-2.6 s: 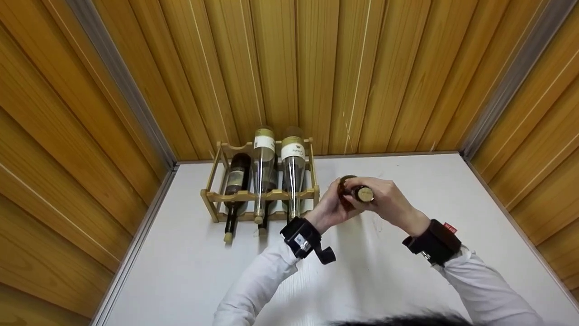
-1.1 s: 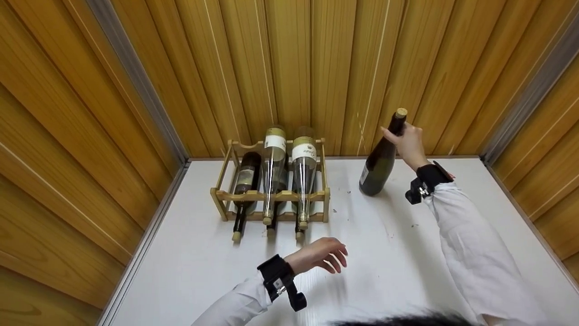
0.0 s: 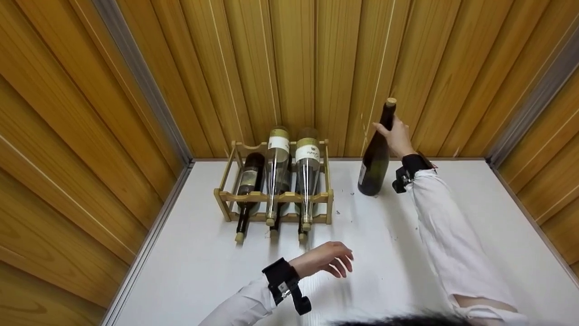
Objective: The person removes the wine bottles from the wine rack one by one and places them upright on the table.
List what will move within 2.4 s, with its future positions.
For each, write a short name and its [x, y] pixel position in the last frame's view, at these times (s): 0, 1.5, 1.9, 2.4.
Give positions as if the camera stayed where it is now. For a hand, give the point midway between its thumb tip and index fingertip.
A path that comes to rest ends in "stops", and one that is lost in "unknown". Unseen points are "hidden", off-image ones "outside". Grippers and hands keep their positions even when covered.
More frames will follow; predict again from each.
left hand: [358, 260] [345, 224] [303, 189] [275, 165]
right hand: [384, 124] [381, 125] [357, 184] [355, 210]

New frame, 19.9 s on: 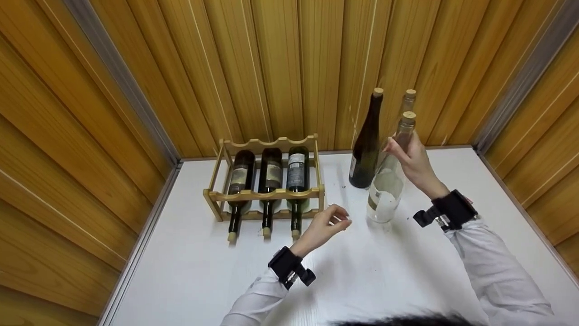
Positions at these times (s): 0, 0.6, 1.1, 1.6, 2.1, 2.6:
clear glass wine bottle: [388, 178] [403, 172] [402, 171] stops
left hand: [354, 223] [351, 230] stops
right hand: [395, 141] [415, 136] [415, 136] [417, 132] [414, 131] unknown

